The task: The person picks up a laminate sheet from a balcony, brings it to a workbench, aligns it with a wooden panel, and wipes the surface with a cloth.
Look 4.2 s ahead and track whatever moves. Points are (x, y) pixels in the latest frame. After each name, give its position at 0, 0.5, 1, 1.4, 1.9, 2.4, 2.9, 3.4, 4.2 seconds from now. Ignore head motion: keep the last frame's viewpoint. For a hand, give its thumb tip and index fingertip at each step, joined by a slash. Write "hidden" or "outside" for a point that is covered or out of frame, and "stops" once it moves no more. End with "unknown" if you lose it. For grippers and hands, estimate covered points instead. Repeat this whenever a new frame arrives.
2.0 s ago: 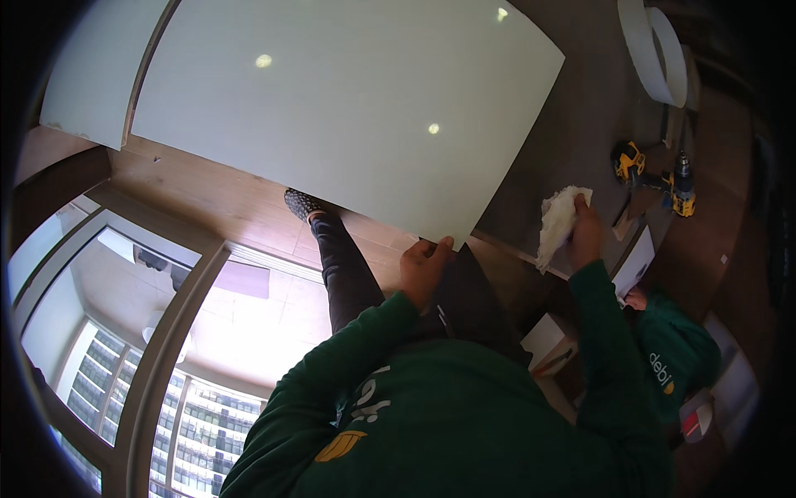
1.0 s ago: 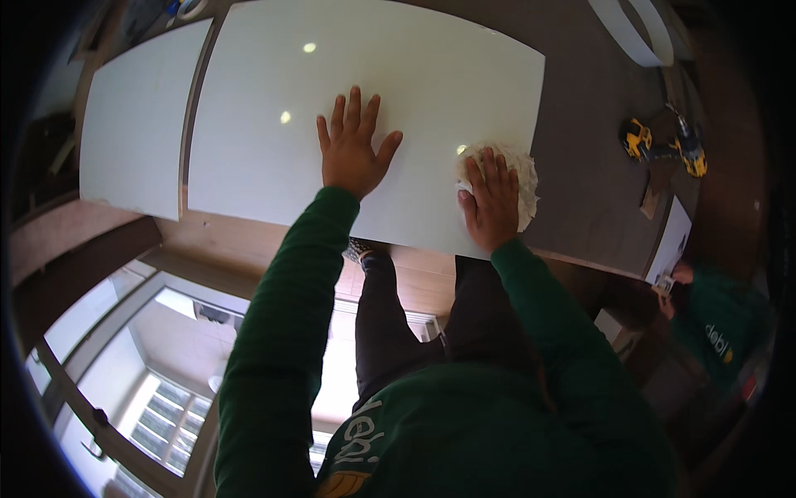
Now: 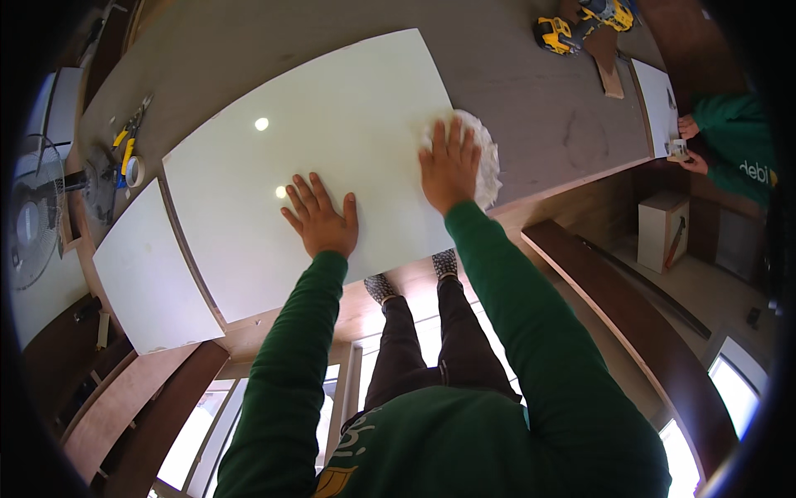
crumpled white cloth: (463, 159) (444, 141) (424, 67) (424, 72) (397, 70) (418, 216) (479, 204) (387, 227) (308, 273)
right hand: (425, 162)/(442, 131) (400, 138)/(417, 105) (383, 61)/(399, 36) (390, 82)/(399, 51) (359, 91)/(356, 62) (379, 221)/(387, 187) (449, 197)/(457, 171) (410, 158)/(408, 129) unknown

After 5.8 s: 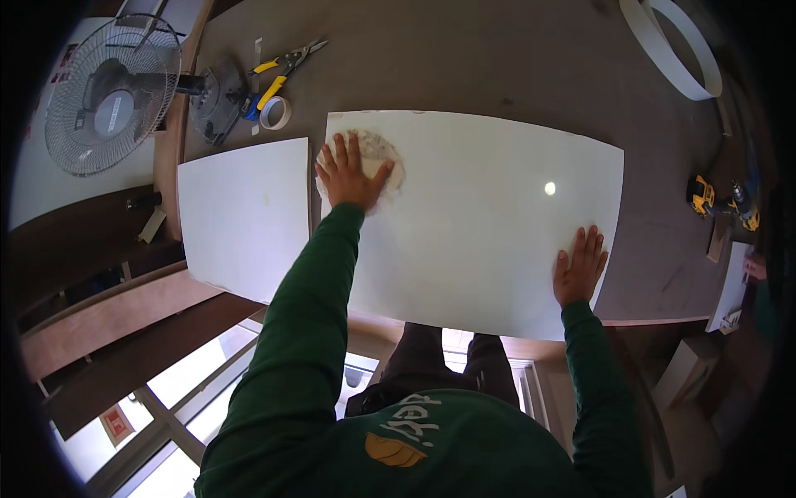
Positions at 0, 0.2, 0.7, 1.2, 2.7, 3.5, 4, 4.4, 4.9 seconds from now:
crumpled white cloth: (363, 167) (360, 135) (508, 209) (361, 217) (350, 213) (503, 264) (520, 240) (359, 299) (359, 216)
left hand: (388, 166)/(351, 133) (381, 123)/(347, 98) (528, 224)/(521, 182) (384, 224)/(366, 186) (368, 215)/(340, 178) (510, 285)/(528, 246) (537, 259)/(543, 222) (383, 316)/(371, 278) (378, 213)/(350, 178)
right hand: (564, 251)/(582, 228) (566, 255)/(585, 231) (564, 247)/(583, 224) (565, 246)/(584, 223) (566, 243)/(584, 220) (564, 236)/(580, 212) stops

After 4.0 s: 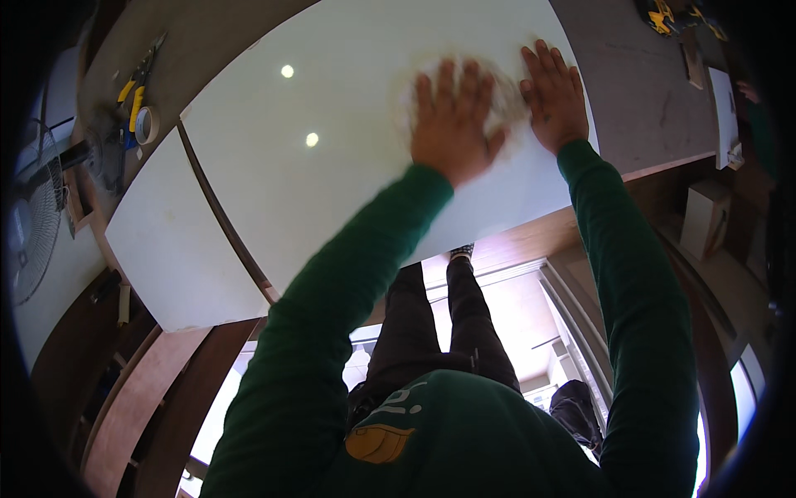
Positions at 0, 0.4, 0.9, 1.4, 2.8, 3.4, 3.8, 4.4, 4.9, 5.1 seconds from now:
crumpled white cloth: (463, 110) (306, 271) (259, 176) (223, 124) (218, 128) (228, 142) (269, 161) stops
left hand: (496, 124)/(481, 74) (342, 278)/(307, 240) (279, 161)/(232, 140) (236, 100)/(195, 101) (229, 110)/(195, 107) (245, 126)/(208, 123) (296, 148)/(249, 136) (300, 145)/(253, 133) unknown
right hand: (523, 80)/(524, 48) (528, 82)/(530, 50) (523, 85)/(526, 51) (525, 87)/(528, 53) (513, 89)/(518, 55) (505, 89)/(509, 55) (517, 95)/(521, 60) stops

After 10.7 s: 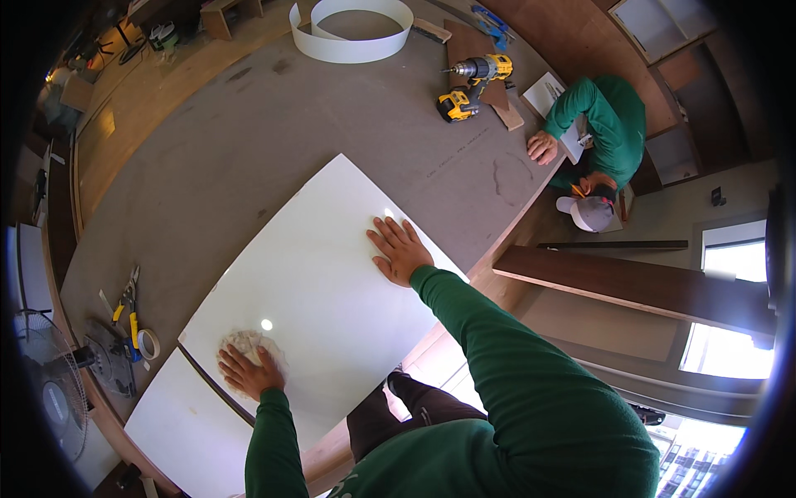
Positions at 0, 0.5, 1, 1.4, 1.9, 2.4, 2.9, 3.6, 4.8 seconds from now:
crumpled white cloth: hidden (253, 357) (253, 359) (253, 353) (251, 363) (203, 321) (315, 421) (220, 315) (192, 295)

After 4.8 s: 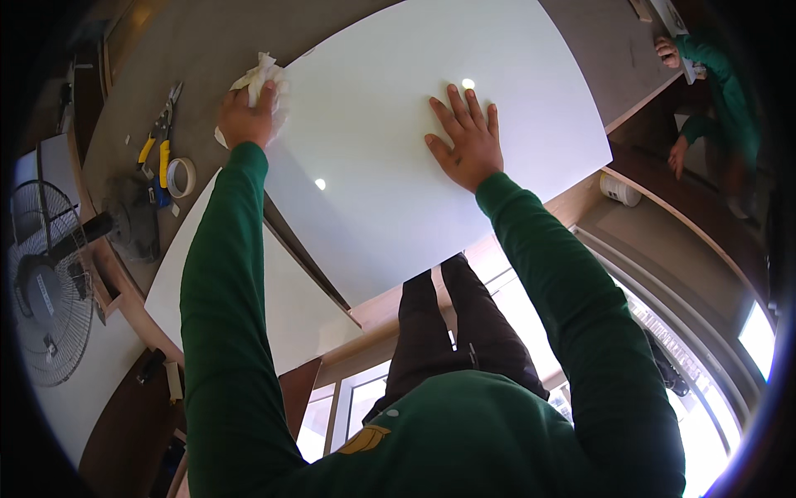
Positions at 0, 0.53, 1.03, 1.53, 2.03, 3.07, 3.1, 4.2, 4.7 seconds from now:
crumpled white cloth: (256, 100) (404, 193) (597, 127) (573, 150) (525, 168) (457, 146) (446, 166) (370, 66) (396, 235)
large white laminated panel: (417, 137) (431, 122) stops
left hand: (274, 84)/(255, 84) (331, 191)/(299, 169) (355, 189)/(316, 167) (345, 196)/(308, 174) (347, 196)/(310, 172) (349, 197)/(317, 173) (348, 197)/(317, 172) (342, 191)/(316, 167) (329, 275)/(334, 270)
right hand: (431, 135)/(434, 98) (356, 220)/(354, 178) (557, 105)/(581, 87) (538, 126)/(565, 110) (491, 155)/(520, 128) (411, 165)/(414, 127) (398, 194)/(399, 154) (325, 91)/(324, 53) (375, 267)/(354, 237)

